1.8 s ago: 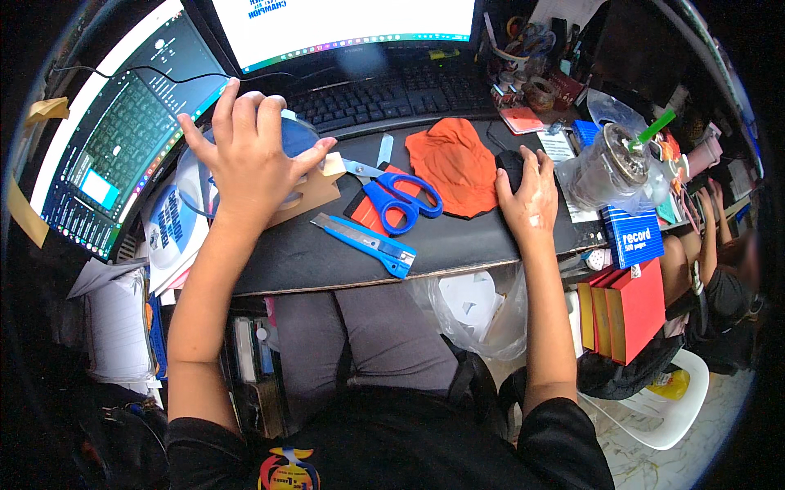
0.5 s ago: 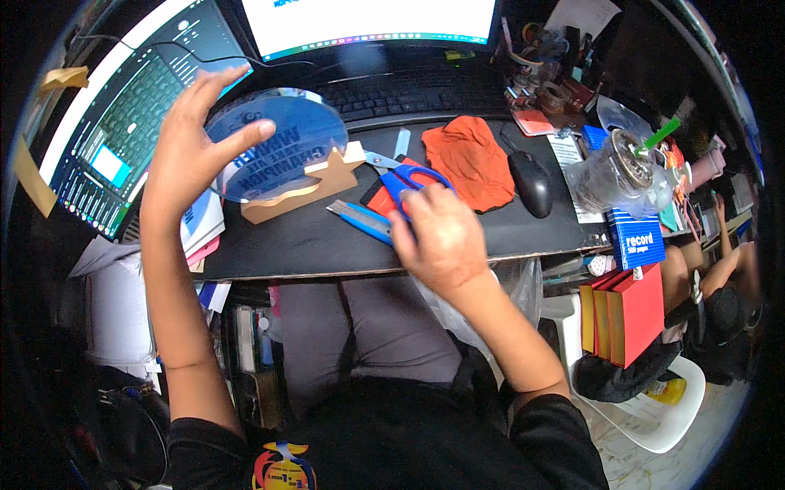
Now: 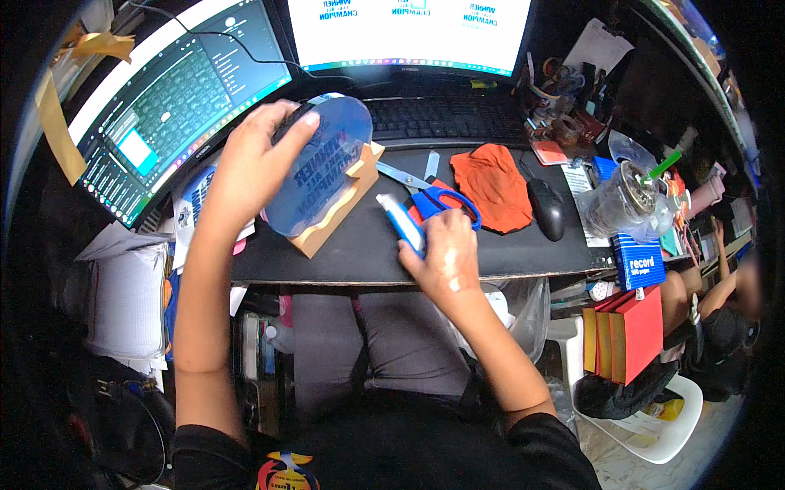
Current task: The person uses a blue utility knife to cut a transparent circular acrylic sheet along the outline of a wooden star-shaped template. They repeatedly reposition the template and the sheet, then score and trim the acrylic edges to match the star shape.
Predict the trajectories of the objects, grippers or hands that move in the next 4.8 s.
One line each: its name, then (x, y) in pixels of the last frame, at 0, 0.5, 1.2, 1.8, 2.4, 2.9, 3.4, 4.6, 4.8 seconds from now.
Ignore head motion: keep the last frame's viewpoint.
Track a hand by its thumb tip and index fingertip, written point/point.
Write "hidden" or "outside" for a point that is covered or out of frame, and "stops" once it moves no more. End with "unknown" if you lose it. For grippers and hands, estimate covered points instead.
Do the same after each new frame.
blue utility knife: (402, 224) (413, 208) (398, 181) (395, 169) (386, 160) (364, 154) (350, 157) stops
left hand: (311, 120)/(304, 108) (153, 92)/(188, 120) (320, 354)/(291, 342) (185, 140)/(200, 116) (278, 99)/(299, 92) (282, 102)/(295, 91) (271, 100)/(293, 95) stops
right hand: (405, 242)/(426, 226) (416, 221)/(410, 193) (393, 208)/(404, 170) (398, 194)/(397, 169) (386, 201)/(407, 151) (380, 208)/(380, 145) (371, 209)/(366, 147) stops

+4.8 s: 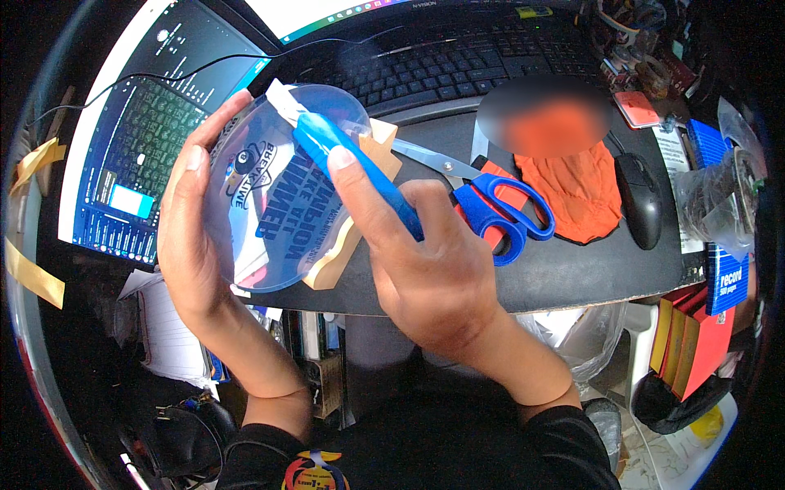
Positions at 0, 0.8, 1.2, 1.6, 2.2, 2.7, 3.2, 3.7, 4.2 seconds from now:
blue utility knife: (342, 162) (358, 140) (361, 143) (369, 146) (384, 156) (402, 179) (409, 187) (416, 187) (430, 180)
right hand: (391, 238)/(345, 165) (396, 224)/(372, 142) (399, 225)/(376, 144) (407, 227)/(389, 146) (409, 229)/(405, 152) (410, 228)/(415, 158) (413, 232)/(427, 156) (420, 229)/(423, 160) (434, 212)/(426, 146)

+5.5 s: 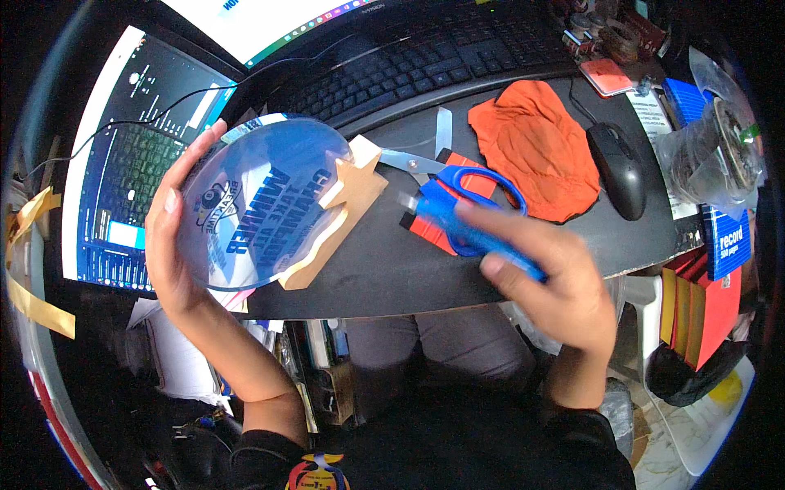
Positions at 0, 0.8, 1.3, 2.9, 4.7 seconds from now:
round acrylic plaque with wooden star base: (272, 205) (274, 213) (274, 213) (261, 227) (263, 224)
blue utility knife: (472, 234) (428, 255) stops
left hand: (167, 192)/(206, 136) (182, 180)/(221, 127) (183, 180)/(223, 126) (193, 167)/(235, 112) (236, 268)/(236, 250)
right hand: (487, 260)/(465, 204) (392, 161)/(390, 146) (429, 169)/(433, 163) (568, 284)/(568, 281) (452, 258)/(436, 218)

